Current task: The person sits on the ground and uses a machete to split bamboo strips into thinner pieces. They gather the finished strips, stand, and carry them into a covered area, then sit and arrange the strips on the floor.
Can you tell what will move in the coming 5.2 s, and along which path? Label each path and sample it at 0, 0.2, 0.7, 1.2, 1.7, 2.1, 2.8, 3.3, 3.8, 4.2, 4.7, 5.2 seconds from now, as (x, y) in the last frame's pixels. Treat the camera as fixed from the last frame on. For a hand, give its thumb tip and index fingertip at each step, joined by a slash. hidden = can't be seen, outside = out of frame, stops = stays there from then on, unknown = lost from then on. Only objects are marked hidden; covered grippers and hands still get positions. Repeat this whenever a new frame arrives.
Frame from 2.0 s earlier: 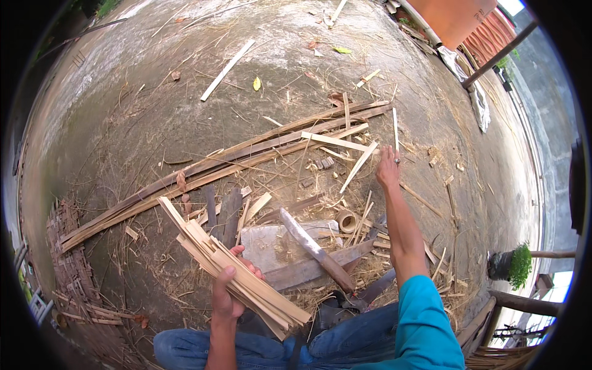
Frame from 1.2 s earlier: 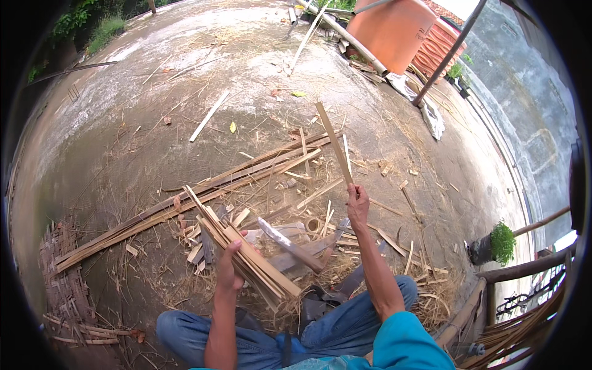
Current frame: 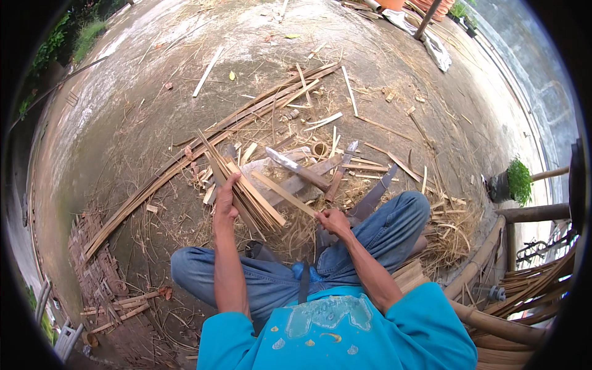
bundle of short bamboo strips: (242, 190) (250, 192) (255, 192) (256, 190) (258, 192) (272, 197) (304, 169) (310, 159) (310, 169) (310, 168) (338, 187) (345, 189)
single flat bamboo strip: (284, 193) (281, 192) (291, 209) (288, 201) (289, 201) (308, 211) (412, 198) (464, 340) outside outside stops
left hand: (238, 173)/(242, 176) (243, 176)/(246, 177) (252, 180)/(260, 174) (255, 182)/(264, 170) (258, 182)/(266, 173) (273, 185)/(279, 177) (305, 152)/(313, 149) (312, 138)/(324, 135) (309, 147)/(322, 149) (311, 144)/(322, 143) (337, 171)/(342, 163) (355, 183)/(355, 190)
right hand: (316, 213)/(322, 221) (317, 213)/(319, 220) (297, 211)/(296, 212) (309, 197)/(306, 205) (297, 218)/(300, 209) (322, 203)/(324, 204) (395, 234)/(388, 230) (416, 347)/(412, 342) outside (414, 368)/outside (335, 211)/(363, 182) (331, 222)/(342, 199)

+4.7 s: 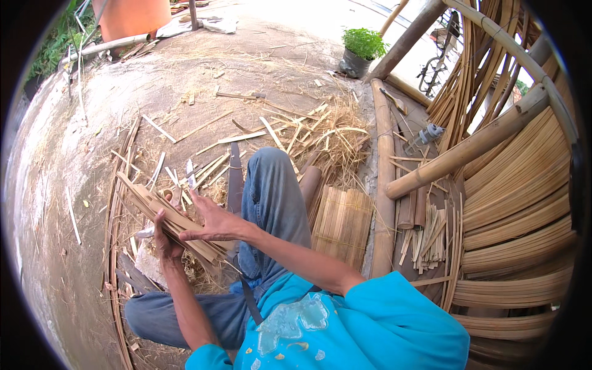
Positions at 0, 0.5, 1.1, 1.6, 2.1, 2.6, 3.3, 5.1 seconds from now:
bundle of short bamboo strips: (174, 220) (185, 211) (197, 243) (195, 258) (201, 257) (199, 257) (200, 237) (428, 224)
left hand: (159, 213)/(166, 199) (181, 204)/(195, 204) (131, 217)/(137, 202) (160, 221)/(180, 218) (162, 231)/(172, 220) (167, 242)/(174, 233) (150, 242)/(153, 233) (143, 245)/(147, 237)
right hand: (181, 240)/(190, 195) (199, 246)/(198, 219) (222, 265)/(216, 251) (229, 266)/(227, 261) (225, 264)/(227, 264) (216, 270)/(207, 255) (207, 258)/(202, 250) (416, 234)/(437, 231)

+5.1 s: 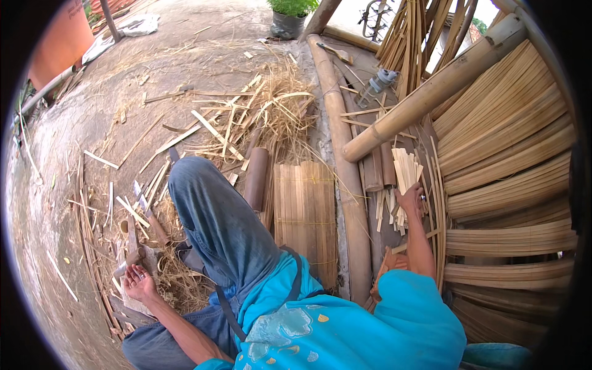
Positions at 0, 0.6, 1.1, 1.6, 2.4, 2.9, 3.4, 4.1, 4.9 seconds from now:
bundle of short bamboo strips: (407, 180) (404, 179) (402, 176) (402, 176) (392, 208) (392, 208) (392, 208) (392, 208) hidden
left hand: (124, 278)/(126, 268) (124, 278)/(125, 270) (123, 278)/(124, 269) (122, 284)/(123, 276) (86, 322)/(84, 317) (134, 321)/(127, 316) (137, 323)/(128, 318) (146, 324)/(131, 318) (155, 331)/(141, 327)
right hand: (396, 192)/(419, 185) (392, 192)/(415, 178) (387, 196)/(409, 172) (385, 195)/(411, 171) (263, 160)/(265, 141) (182, 173)/(183, 148) (170, 185)/(170, 158) (249, 173)/(241, 175) (151, 227)/(144, 210)

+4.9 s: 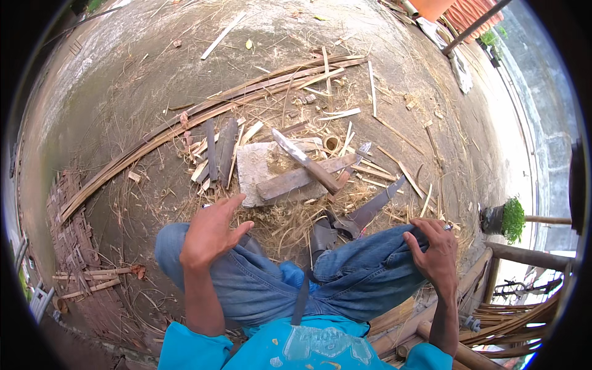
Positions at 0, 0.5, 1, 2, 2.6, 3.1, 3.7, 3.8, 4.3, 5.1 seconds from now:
machete with wooden handle: (305, 161) (301, 159) (371, 183) (346, 178) (346, 178) (346, 178) (346, 178) (346, 178) (346, 178) hidden
left hand: (250, 225)/(240, 197) (247, 221)/(240, 193) (252, 218)/(244, 191) (215, 206)/(210, 188) (200, 262)/(198, 251) (216, 292)/(214, 282) (273, 340)/(266, 337) (282, 342)/(273, 339) (316, 342)/(306, 335) (275, 199)/(301, 207)
right hand: (407, 238)/(414, 223) (311, 183)/(320, 168) (356, 196)/(368, 193) (410, 182)/(394, 182) (396, 212)/(387, 207) (376, 221)/(377, 220) (347, 295)/(360, 287) (344, 301)/(358, 292) (350, 358)/(353, 346) unknown

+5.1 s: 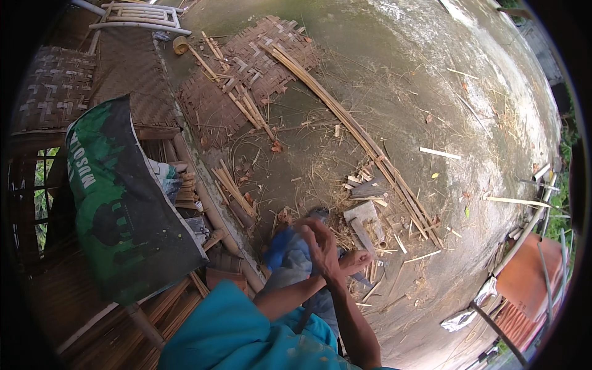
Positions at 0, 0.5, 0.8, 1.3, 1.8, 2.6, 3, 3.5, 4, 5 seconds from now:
left hand: (367, 258)/(365, 260) (248, 264)/(249, 265) (261, 280)/(261, 283) (271, 238)/(279, 237) (275, 282)/(278, 282) (196, 207)/(199, 216) (190, 198)/(193, 208) (190, 211)/(189, 216) stops
right hand: (308, 229)/(304, 226) (378, 293)/(377, 295) (394, 285)/(392, 287) (315, 231)/(316, 229) (381, 210)/(382, 209) (314, 180)/(318, 164) (309, 184)/(314, 169) (312, 181)/(318, 169) (353, 192)/(357, 183) (302, 180)/(311, 163)

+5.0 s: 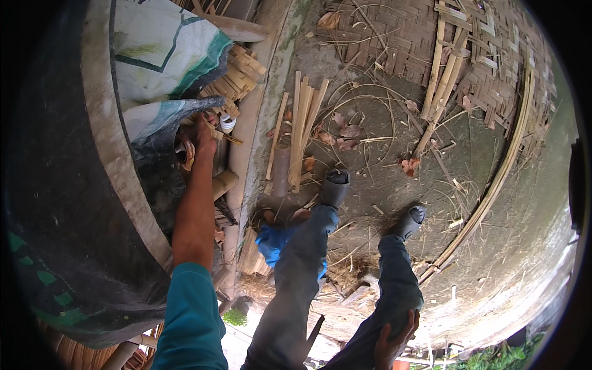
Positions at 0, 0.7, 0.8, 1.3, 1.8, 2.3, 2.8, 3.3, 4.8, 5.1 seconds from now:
bundle of wide bamboo slats: (233, 81) (242, 72) (240, 72) (240, 70) (236, 73) (238, 79) (230, 75) (234, 71) (248, 124) (260, 141)
left hand: (204, 110)/(201, 110) (247, 71)/(230, 84) (248, 67)/(228, 85) (256, 77)/(222, 85) (242, 83)/(218, 83) (235, 87)/(232, 85) (238, 82)/(221, 85) (247, 78)/(232, 86) (267, 179)/(238, 161) (279, 194)/(248, 174)
right hand: (388, 324)/(412, 311) (386, 322)/(415, 309) (386, 322)/(415, 309) (384, 321)/(413, 308) (385, 320)/(413, 306) (387, 319)/(415, 305) (387, 318)/(416, 303) (389, 318)/(417, 303) (382, 325)/(401, 313) (366, 263)/(382, 248)

